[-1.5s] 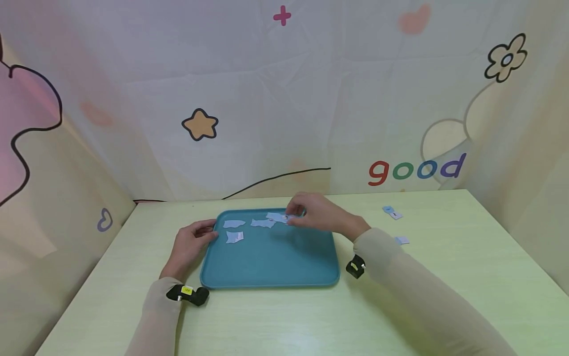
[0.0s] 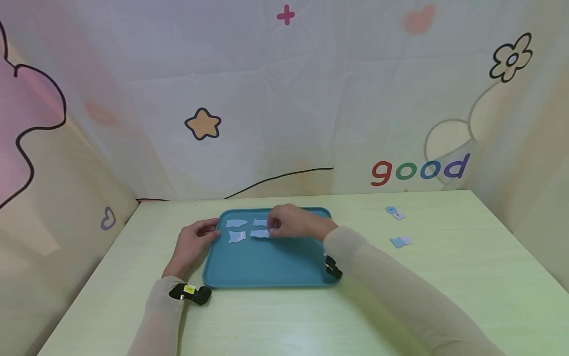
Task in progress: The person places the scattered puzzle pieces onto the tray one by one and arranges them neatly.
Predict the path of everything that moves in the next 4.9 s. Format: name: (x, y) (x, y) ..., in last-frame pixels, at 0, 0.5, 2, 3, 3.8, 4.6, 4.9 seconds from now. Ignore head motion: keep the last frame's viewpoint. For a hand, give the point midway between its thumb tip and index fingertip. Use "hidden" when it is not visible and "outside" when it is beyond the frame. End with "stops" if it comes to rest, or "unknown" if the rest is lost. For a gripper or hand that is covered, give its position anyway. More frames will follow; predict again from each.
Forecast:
right hand: (273, 230) (272, 232) (302, 221) (341, 216) (354, 215) (374, 219) (383, 222)

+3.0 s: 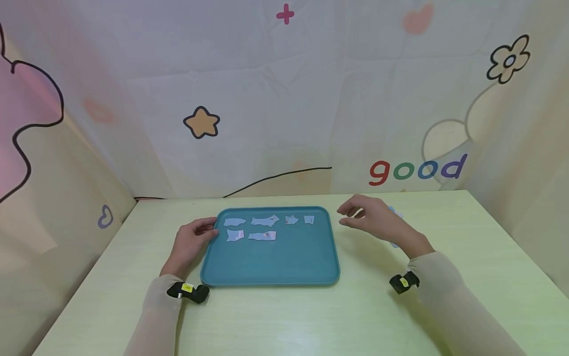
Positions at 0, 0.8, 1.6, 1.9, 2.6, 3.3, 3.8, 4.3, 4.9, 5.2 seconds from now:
short rectangular blue-and-pink paper puzzle piece: (395, 244) (395, 244) (395, 244) (395, 244) (397, 242) (392, 237) (393, 238) (393, 236) (390, 232) (386, 229)
right hand: (339, 216) (352, 215) (372, 219) (380, 222) (394, 233) (390, 235) (391, 236) (391, 235) (390, 232) (385, 229)

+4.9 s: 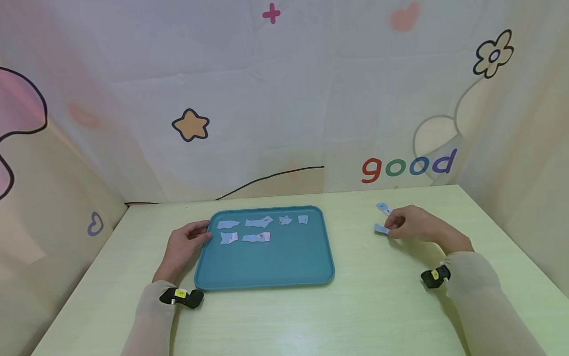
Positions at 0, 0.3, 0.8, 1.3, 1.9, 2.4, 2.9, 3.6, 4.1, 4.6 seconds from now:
short rectangular blue-and-pink paper puzzle piece: (383, 229) (379, 226) (366, 223) (346, 223) (319, 221) (306, 223) (296, 228) (287, 231) stops
right hand: (383, 229) (379, 227) (367, 223) (348, 223) (324, 220) (311, 222) (301, 226) (293, 228) stops

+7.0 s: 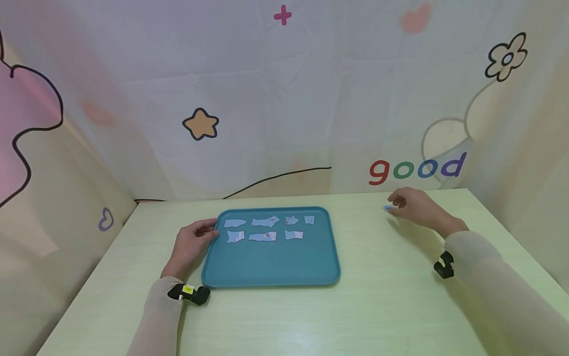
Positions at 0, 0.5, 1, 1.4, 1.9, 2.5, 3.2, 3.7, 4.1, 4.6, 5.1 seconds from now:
small paper puzzle piece with blue markings: (389, 209) (391, 210) (391, 212) (391, 212) (390, 215) (368, 216) (338, 220) (322, 228) (316, 232) stops
right hand: (384, 205) (389, 211) (391, 212) (390, 213) (388, 215) (368, 216) (341, 220) (325, 227) (320, 230) stops

